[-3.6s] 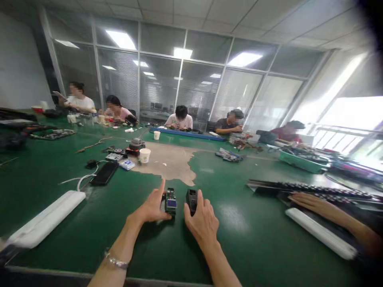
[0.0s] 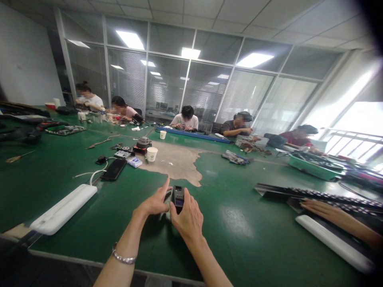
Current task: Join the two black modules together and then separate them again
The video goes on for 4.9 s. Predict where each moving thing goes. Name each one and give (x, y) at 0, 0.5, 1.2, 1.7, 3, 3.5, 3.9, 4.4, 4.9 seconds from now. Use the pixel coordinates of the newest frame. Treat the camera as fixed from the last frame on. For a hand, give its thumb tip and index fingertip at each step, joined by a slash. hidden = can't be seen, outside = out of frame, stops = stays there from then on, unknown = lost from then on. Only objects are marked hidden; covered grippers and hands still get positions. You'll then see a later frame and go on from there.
black plastic module cover: (178, 199) (178, 198) (178, 193) (197, 199) (196, 198) (179, 192) (176, 196) (175, 198) (177, 193)
left hand: (168, 208)/(168, 178) (171, 215)/(169, 180) (175, 215)/(170, 181) (178, 218)/(168, 180) (175, 217)/(166, 179) (175, 216)/(165, 180) (174, 218)/(165, 179) (165, 207)/(161, 178) (163, 209)/(163, 178)
right hand: (176, 203)/(186, 189) (176, 205)/(185, 191) (177, 198)/(186, 184) (197, 204)/(206, 192) (196, 205)/(205, 193) (180, 195)/(189, 184) (176, 200)/(186, 187) (171, 205)/(185, 190) (176, 197)/(188, 184)

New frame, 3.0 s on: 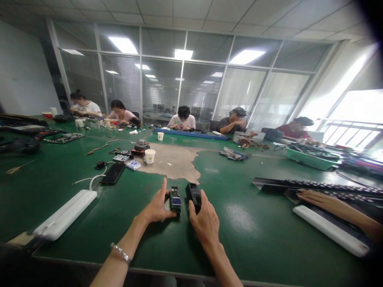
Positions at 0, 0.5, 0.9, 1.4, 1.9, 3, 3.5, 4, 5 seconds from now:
black plastic module cover: (194, 195) (177, 191) (174, 195) (174, 197) (175, 192) (196, 199) stops
left hand: (175, 216)/(164, 180) (174, 214)/(163, 180) (173, 217)/(163, 179) (165, 207)/(159, 179) (163, 208)/(161, 179) (175, 218)/(163, 180) (175, 218)/(164, 180) (177, 220)/(164, 181) (178, 219)/(165, 181)
right hand: (194, 202)/(202, 190) (177, 193)/(186, 182) (174, 199)/(183, 185) (170, 204)/(182, 188) (174, 196)/(185, 182) (194, 205)/(205, 192) stops

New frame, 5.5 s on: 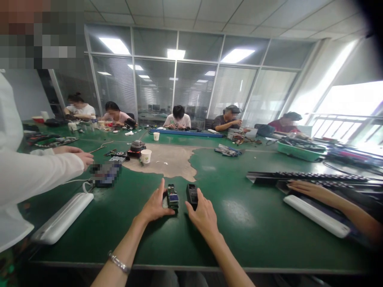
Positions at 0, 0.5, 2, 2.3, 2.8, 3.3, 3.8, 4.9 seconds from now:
black plastic module cover: (192, 195) (186, 189) (194, 188) (188, 187) (172, 188) (169, 190) (168, 195) (197, 194)
left hand: (174, 214)/(162, 180) (172, 214)/(161, 180) (167, 193)/(160, 177) (176, 217)/(160, 179) (172, 214)/(159, 179) (170, 210)/(159, 180) (165, 208)/(159, 180) (175, 218)/(159, 179)
right hand: (190, 202)/(199, 189) (186, 192)/(193, 182) (194, 191)/(207, 183) (188, 189)/(200, 180) (170, 190)/(182, 178) (166, 195)/(179, 181) (165, 201)/(179, 186) (196, 197)/(206, 186)

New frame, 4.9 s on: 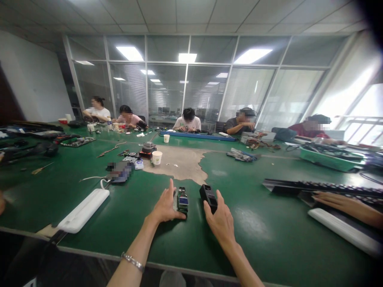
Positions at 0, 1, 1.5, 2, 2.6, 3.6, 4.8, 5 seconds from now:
black plastic module cover: (209, 198) (207, 201) (201, 195) (183, 190) (180, 194) (184, 197) (208, 201) (207, 200)
left hand: (186, 220)/(171, 180) (184, 217)/(171, 180) (183, 217)/(171, 180) (182, 215)/(169, 180) (179, 210)/(169, 180) (178, 206)/(173, 180) (185, 214)/(176, 180) (186, 213)/(176, 180)
right hand: (208, 201)/(219, 191) (204, 207)/(217, 194) (201, 199)/(211, 187) (181, 192)/(193, 181) (179, 199)/(189, 184) (181, 202)/(192, 188) (203, 206)/(216, 193) (204, 206)/(216, 192)

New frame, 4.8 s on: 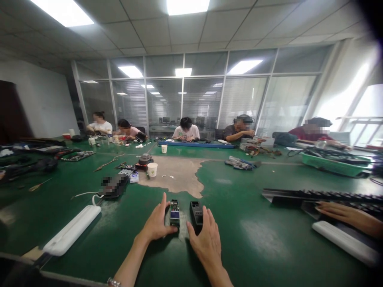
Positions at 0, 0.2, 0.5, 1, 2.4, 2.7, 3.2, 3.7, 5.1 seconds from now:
black plastic module cover: (197, 215) (196, 214) (194, 213) (194, 213) (188, 203) (172, 205) (168, 207) (168, 210) (191, 214)
left hand: (175, 230)/(165, 193) (175, 229)/(165, 193) (175, 228)/(164, 193) (174, 232)/(161, 193) (172, 233)/(161, 193) (172, 232)/(159, 194) (170, 229)/(159, 194) (168, 224)/(160, 194) (173, 234)/(161, 194)
right hand: (192, 221)/(205, 207) (193, 221)/(205, 205) (193, 220)/(205, 204) (189, 219)/(203, 205) (187, 206)/(199, 195) (172, 205)/(183, 193) (167, 211)/(178, 198) (167, 216)/(180, 200) (189, 220)/(201, 207)

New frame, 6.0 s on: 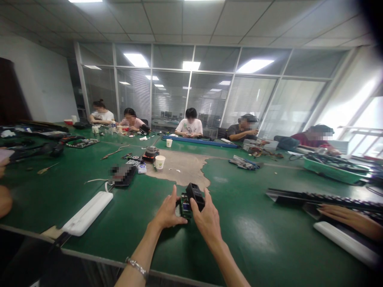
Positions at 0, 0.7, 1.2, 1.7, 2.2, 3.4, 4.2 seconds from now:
black plastic module cover: (196, 197) (188, 202) (187, 204) (203, 198) (207, 209) (195, 199) (188, 206)
left hand: (186, 224)/(174, 186) (184, 220)/(175, 186) (181, 216)/(179, 187) (190, 228)/(177, 186) (189, 226)/(177, 186) (188, 223)/(176, 186) (183, 219)/(179, 188)
right hand: (195, 199)/(205, 189) (186, 208)/(197, 193) (184, 211)/(195, 198) (200, 204)/(210, 193) (205, 214)/(215, 204) (195, 203)/(205, 191) (187, 214)/(198, 199)

